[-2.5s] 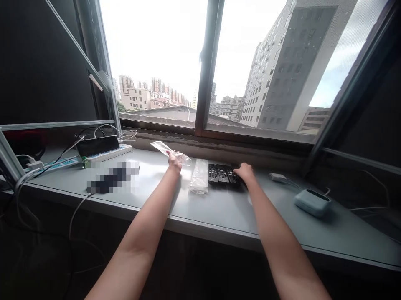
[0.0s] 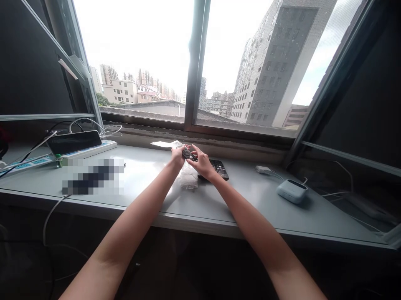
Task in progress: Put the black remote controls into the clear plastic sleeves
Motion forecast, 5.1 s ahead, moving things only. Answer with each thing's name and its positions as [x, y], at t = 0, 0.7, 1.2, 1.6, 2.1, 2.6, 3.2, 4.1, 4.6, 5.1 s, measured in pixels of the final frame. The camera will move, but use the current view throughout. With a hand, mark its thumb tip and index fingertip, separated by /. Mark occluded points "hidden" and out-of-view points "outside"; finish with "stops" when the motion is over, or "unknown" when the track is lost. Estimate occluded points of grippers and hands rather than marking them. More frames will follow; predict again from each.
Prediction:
black remote control: [191, 157] [194, 154] [198, 155] [198, 155] [200, 158] [200, 157] [194, 159] [185, 152] [187, 151] [183, 150]
clear plastic sleeve: [170, 147] [179, 146] [183, 142] [188, 139] [187, 136] [190, 137] [182, 136] [168, 137] [176, 134] [171, 136]
left hand: [182, 141]/[181, 142] [189, 146]/[189, 144] unknown
right hand: [186, 160]/[189, 142] [189, 159]/[193, 138] [192, 156]/[194, 143] [192, 155]/[201, 137] [192, 153]/[200, 138] [190, 151]/[196, 147] [187, 152]/[192, 152] [184, 157]/[188, 159] [186, 150]/[188, 150] [185, 155]/[187, 154]

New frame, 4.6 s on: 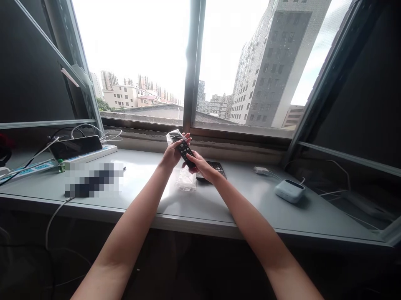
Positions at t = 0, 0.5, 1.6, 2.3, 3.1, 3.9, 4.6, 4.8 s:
black remote control: [185, 153] [181, 152] [189, 151] [179, 152] [182, 148] [176, 156] [180, 155] [179, 155]
clear plastic sleeve: [175, 137] [169, 139] [178, 134] [170, 140] [179, 140] [173, 154] [178, 154] [178, 154]
left hand: [183, 140]/[185, 133] [171, 135]/[179, 135] [187, 141]/[193, 143] [174, 140]/[177, 134] [183, 139]/[190, 137] [164, 144]/[172, 139] [174, 146]/[182, 144] [173, 147]/[181, 145]
right hand: [185, 153]/[186, 153] [184, 158]/[186, 157] [188, 153]/[190, 150] [181, 164]/[183, 151] [181, 167]/[187, 141] [182, 168]/[180, 149] [195, 164]/[182, 156] [195, 166]/[182, 158]

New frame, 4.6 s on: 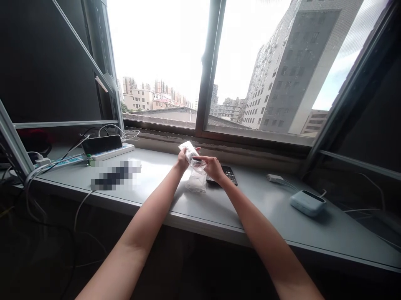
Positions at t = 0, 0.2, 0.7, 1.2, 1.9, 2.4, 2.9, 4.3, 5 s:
black remote control: [192, 157] [191, 156] [193, 154] [163, 156] [156, 161] [155, 164] stops
clear plastic sleeve: [190, 155] [190, 155] [192, 153] [163, 155] [156, 161] [155, 164] stops
clear plastic sleeve: hidden hidden hidden hidden hidden [197, 174] [204, 159] stops
left hand: [186, 147]/[194, 146] [185, 148]/[192, 147] [188, 151]/[192, 151] [161, 149]/[163, 150] [168, 144]/[165, 150] [192, 156]/[188, 158] [207, 165]/[201, 170] [202, 163]/[200, 163] [205, 164]/[207, 162]
right hand: [205, 166]/[194, 157] [206, 168]/[193, 159] [206, 163]/[197, 159] [192, 169]/[188, 168] [192, 174]/[190, 176] [202, 170]/[199, 172] [210, 157]/[210, 158] [208, 164]/[207, 159] [210, 164]/[212, 158]

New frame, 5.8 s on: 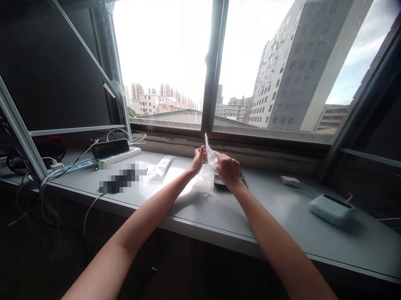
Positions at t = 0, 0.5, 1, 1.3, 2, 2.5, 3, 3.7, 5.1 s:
black remote control: [241, 178] [241, 178] [241, 178] [241, 178] [241, 178] [241, 178] [240, 178] [240, 174] [229, 160]
clear plastic sleeve: [210, 152] [198, 154] [201, 156] [199, 155] [198, 155] [194, 156] [193, 151] [190, 147] [190, 150]
left hand: [201, 147]/[205, 150] [194, 143]/[207, 150] [190, 149]/[204, 147] [191, 150]/[204, 149] [191, 150]/[205, 152] [185, 151]/[197, 148] [187, 148]/[197, 146] [184, 141]/[193, 141] [186, 145]/[193, 145]
right hand: [220, 161]/[214, 152] [214, 164]/[205, 157] [216, 162]/[208, 155] [214, 163]/[205, 157] [212, 165]/[209, 167] [209, 164]/[207, 163] [236, 174]/[238, 174] [238, 179]/[241, 176] [225, 153]/[229, 154]

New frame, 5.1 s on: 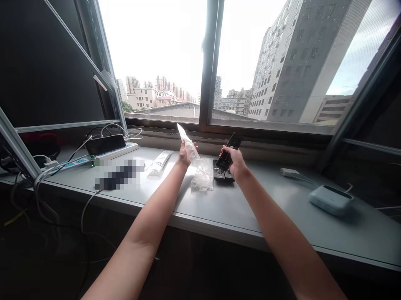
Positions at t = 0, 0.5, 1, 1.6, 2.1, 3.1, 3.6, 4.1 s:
black remote control: [228, 152] [234, 135] [225, 142] [227, 150] [212, 152] [202, 157] [200, 153] [197, 158]
clear plastic sleeve: [188, 144] [188, 143] [188, 144] [187, 144] [177, 145] [174, 144] [182, 143] [176, 145]
left hand: [183, 139]/[191, 139] [183, 139]/[191, 139] [184, 141]/[192, 139] [183, 141]/[190, 140] [171, 143]/[179, 139] [172, 140]/[181, 138] [186, 136]/[192, 139] [177, 137]/[187, 140]
right hand: [223, 146]/[228, 147] [226, 140]/[233, 132] [230, 136]/[221, 140] [225, 141]/[222, 147] [208, 147]/[211, 159] [200, 165]/[202, 153] [199, 162]/[205, 147] [202, 173]/[197, 149]

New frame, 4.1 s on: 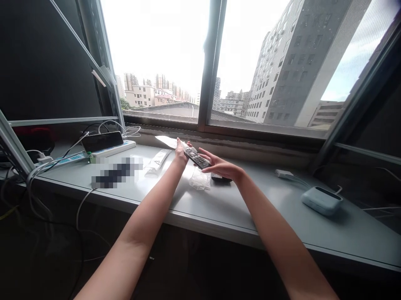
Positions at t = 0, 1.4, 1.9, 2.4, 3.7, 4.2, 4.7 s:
black remote control: [196, 157] [193, 153] [200, 155] [194, 157] hidden [174, 160] [170, 162]
clear plastic sleeve: [174, 144] [190, 151] [198, 152] [192, 157] hidden [174, 160] [170, 162]
left hand: [176, 137]/[186, 139] [183, 142]/[191, 139] [192, 143]/[201, 142] [180, 146]/[189, 142] unknown
right hand: [201, 172]/[196, 148] [197, 165]/[198, 147] [204, 163]/[200, 148] [201, 167]/[195, 158] [196, 170]/[188, 173] [195, 173]/[189, 175] [194, 186]/[194, 181]

